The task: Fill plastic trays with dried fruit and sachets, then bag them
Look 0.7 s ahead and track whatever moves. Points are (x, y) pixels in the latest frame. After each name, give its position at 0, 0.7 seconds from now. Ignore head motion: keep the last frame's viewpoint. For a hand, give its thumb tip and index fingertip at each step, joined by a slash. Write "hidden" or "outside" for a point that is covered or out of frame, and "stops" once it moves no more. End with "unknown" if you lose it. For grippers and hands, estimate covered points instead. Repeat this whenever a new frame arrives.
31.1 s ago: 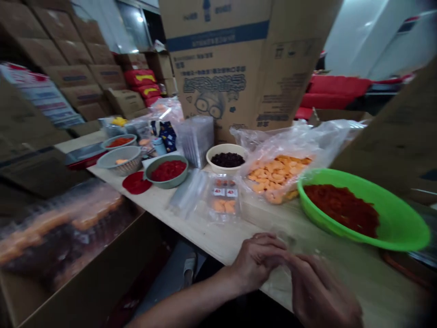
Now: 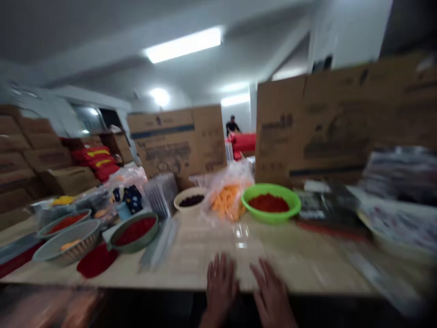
empty clear plastic tray: (214, 246) (228, 237)
empty clear plastic tray: (274, 246) (280, 227)
right hand: (257, 283)/(246, 263) (289, 276)/(282, 255)

